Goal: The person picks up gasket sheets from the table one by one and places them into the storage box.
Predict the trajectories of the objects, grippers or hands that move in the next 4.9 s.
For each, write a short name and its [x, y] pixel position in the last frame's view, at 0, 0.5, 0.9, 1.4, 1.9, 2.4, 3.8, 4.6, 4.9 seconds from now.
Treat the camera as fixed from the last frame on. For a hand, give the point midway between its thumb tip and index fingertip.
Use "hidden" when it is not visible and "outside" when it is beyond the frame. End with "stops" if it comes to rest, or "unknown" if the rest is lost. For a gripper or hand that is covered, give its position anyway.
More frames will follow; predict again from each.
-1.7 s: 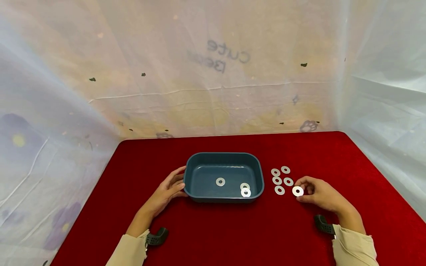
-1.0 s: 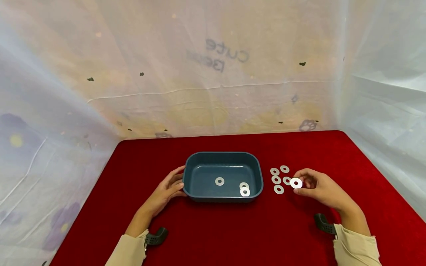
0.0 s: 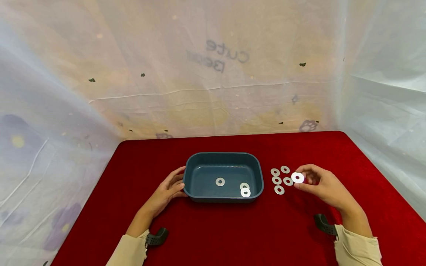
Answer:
silver metal ring gasket: [298, 177] [295, 176] [291, 173] [282, 172] [276, 173] [270, 174] [232, 183] stops
right hand: [294, 181] [290, 180] [287, 176] [280, 175] [272, 176] [267, 178] [257, 175] [282, 172] [284, 175]

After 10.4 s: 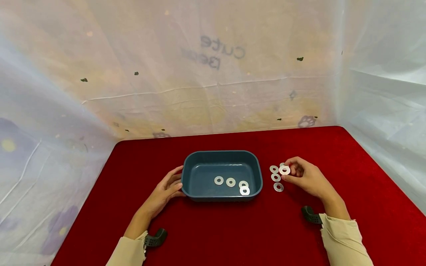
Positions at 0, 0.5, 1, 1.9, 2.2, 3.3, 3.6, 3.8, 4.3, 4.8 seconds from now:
silver metal ring gasket: [284, 170] [281, 169] [278, 169] [267, 171] [262, 174] [246, 181] stops
right hand: [281, 173] [278, 172] [275, 172] [264, 175] [260, 177] [268, 172] [280, 170] stops

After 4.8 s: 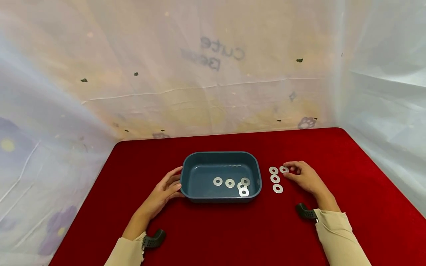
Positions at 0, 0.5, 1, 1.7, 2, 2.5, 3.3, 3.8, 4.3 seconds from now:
silver metal ring gasket: [284, 169] [286, 171] [287, 173] [288, 175] [285, 175] [264, 171] [243, 172] stops
right hand: [282, 171] [284, 172] [283, 175] [284, 178] [281, 177] [260, 173] [250, 169] [262, 169] [275, 187]

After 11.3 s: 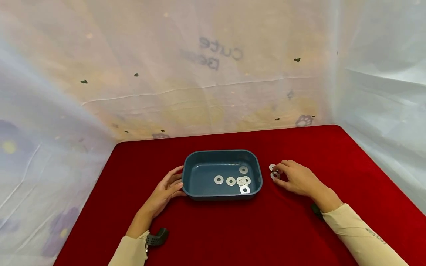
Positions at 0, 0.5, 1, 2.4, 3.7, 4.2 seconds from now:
silver metal ring gasket: [275, 176] [275, 175] [275, 176] [280, 177] [276, 170] [261, 166]
right hand: [273, 177] [273, 177] [274, 178] [279, 179] [275, 172] [259, 169]

